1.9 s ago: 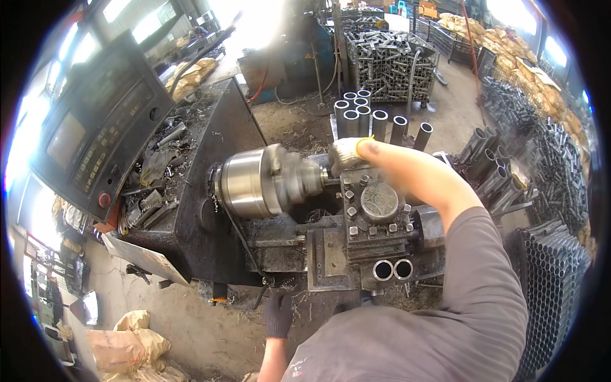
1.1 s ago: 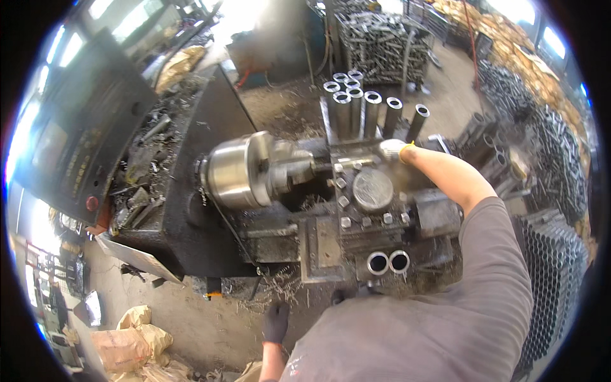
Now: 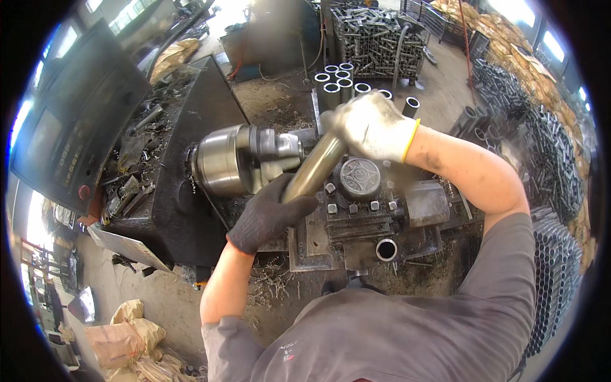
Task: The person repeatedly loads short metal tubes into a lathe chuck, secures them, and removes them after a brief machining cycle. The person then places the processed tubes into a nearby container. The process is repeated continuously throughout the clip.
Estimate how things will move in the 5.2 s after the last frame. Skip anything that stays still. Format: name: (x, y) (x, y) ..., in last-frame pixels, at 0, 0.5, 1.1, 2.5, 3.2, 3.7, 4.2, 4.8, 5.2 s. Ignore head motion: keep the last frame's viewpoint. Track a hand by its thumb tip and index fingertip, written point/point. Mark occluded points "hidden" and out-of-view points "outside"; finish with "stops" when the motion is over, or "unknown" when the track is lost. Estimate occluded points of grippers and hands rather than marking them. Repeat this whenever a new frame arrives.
short metal tube: hidden hidden hidden (344, 315) outside outside outside stops
short metal tube: (315, 167) (328, 155) (317, 155) (307, 166) hidden hidden hidden hidden hidden
left hand: (313, 203)/(304, 186) (211, 285)/(221, 284) (195, 291)/(204, 293) (312, 338)/(304, 335) outside (400, 363)/(404, 360) outside outside outside
right hand: (345, 134)/(343, 130) (355, 160)/(358, 152) (355, 156)/(354, 152) (338, 333)/(327, 326) outside outside unknown

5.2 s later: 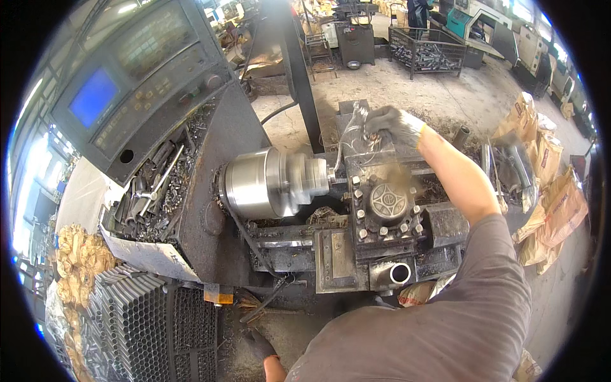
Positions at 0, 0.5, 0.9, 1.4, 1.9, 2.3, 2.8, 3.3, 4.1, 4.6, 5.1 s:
short metal tube: (395, 275) (395, 275) (395, 275) (395, 275) (395, 275) (395, 275) (395, 275) (394, 275) (352, 168) (348, 178) (336, 174)
short metal tube: (330, 175) (330, 175) (330, 175) (330, 175) (330, 159) (426, 129) (468, 286) hidden hidden hidden hidden
left hand: (251, 328)/(253, 330) (273, 330)/(272, 330) (277, 320)/(275, 319) (286, 299)/(280, 294) (336, 195)/(335, 171) (336, 180)/(327, 164) (342, 195)/(349, 187) (346, 206)/(337, 187) (282, 246)/(280, 246) (219, 310)/(223, 305) (215, 308)/(221, 303)
right hand: (368, 130)/(360, 128) (408, 127)/(410, 124) (411, 51)/(414, 56) (383, 140)/(386, 139) (350, 179)/(346, 177) (426, 151)/(429, 135) (475, 263)/(479, 257) (389, 282)/(396, 263) (381, 170)/(383, 163) (372, 184)/(370, 177) (344, 183)/(333, 181)

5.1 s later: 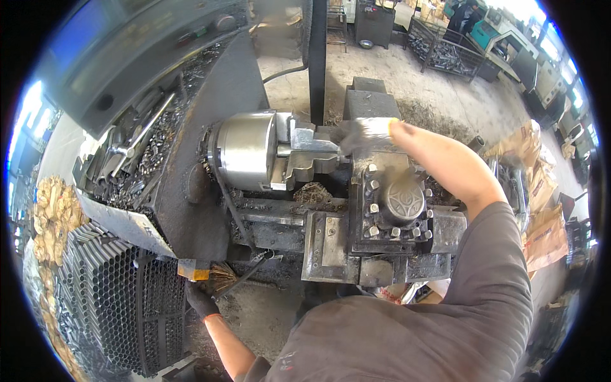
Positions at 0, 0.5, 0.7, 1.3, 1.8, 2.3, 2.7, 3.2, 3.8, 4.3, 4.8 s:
left hand: (188, 280)/(195, 275) (185, 299)/(179, 294) (188, 278)/(175, 270) (201, 56)/(183, 29) (274, 336)/(272, 336) outside outside outside (354, 370)/(359, 367) (350, 369)/(354, 367) outside
right hand: (349, 165)/(337, 160) (346, 167)/(351, 168) (395, 94)/(391, 96) (439, 196)/(432, 185) (313, 320)/(305, 316) outside outside outside unknown

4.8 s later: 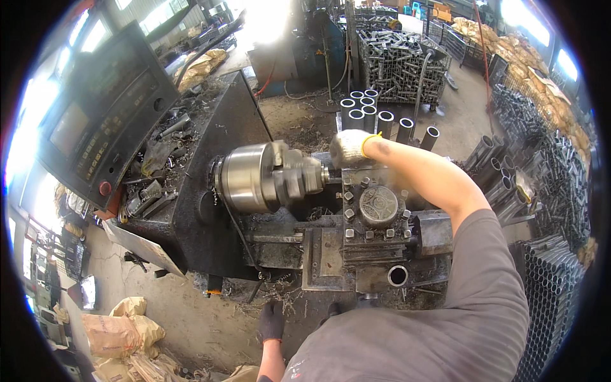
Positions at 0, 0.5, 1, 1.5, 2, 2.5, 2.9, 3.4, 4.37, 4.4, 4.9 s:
short metal tube: (325, 175) (334, 164) (403, 154) hidden hidden hidden hidden (424, 140) (383, 278) (382, 280) outside
short metal tube: (396, 277) (396, 277) (396, 277) (377, 264) (351, 163) (341, 177) (330, 177) (328, 165) (328, 165) (328, 165) hidden
left hand: (278, 305)/(276, 303) (332, 178)/(330, 157) (328, 178)/(326, 157) (355, 276)/(346, 245) (295, 240)/(285, 231) (199, 303)/(213, 306) (201, 298)/(210, 302) (140, 199)/(124, 188) outside outside outside
right hand: (336, 164)/(338, 161) (343, 183)/(340, 180) (398, 172)/(398, 160) (382, 274)/(379, 256) (380, 166)/(380, 156) (358, 184)/(358, 178) (344, 179)/(342, 170) (421, 144)/(419, 133) (371, 286)/(374, 270) (369, 287)/(372, 272) outside

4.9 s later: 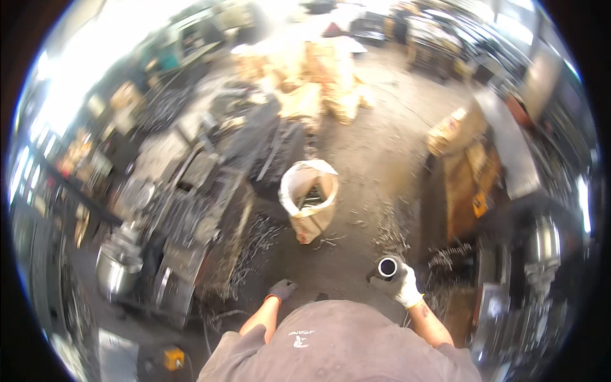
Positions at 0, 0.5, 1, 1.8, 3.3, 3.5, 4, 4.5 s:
short metal tube: hidden (133, 227) (133, 227) (133, 227) (133, 227) (136, 223) (163, 139) hidden
short metal tube: (387, 268) (276, 247) (190, 219) stops
left hand: (296, 287)/(292, 285) (265, 349)/(264, 352) (254, 361)/(250, 366) (197, 373)/(198, 370) (275, 335)/(270, 335) (286, 335)/(285, 336) (284, 340)/(284, 342) (252, 328)/(251, 328)
right hand: (375, 278)/(383, 263) (283, 260)/(275, 244) (200, 233)/(190, 221) (154, 197)/(146, 194) (151, 228)/(148, 225) (149, 224)/(150, 221) (186, 157)/(185, 152) (226, 184)/(219, 178)

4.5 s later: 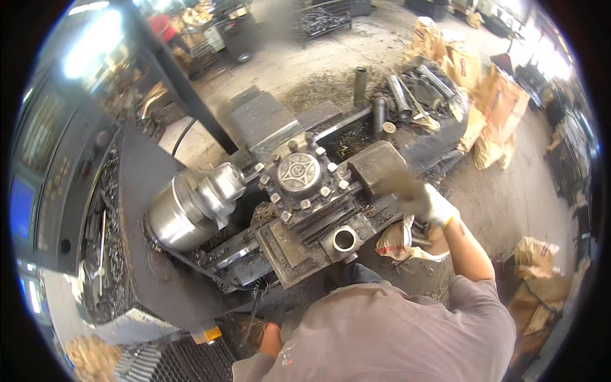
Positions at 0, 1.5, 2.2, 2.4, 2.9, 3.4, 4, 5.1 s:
short metal tube: (343, 241) (265, 166) (238, 172) (238, 172) (238, 172) hidden hidden hidden
left hand: (287, 309)/(285, 306) (216, 348)/(220, 339) (215, 346)/(219, 343) (191, 320)/(176, 321) (104, 178)/(82, 168) (321, 360)/(320, 361) (384, 378)/(388, 376) outside
right hand: (402, 213)/(393, 193) (284, 163)/(283, 161) (269, 145)/(252, 125) (324, 172)/(305, 164) (358, 220)/(342, 212) (302, 337)/(289, 337) outside outside

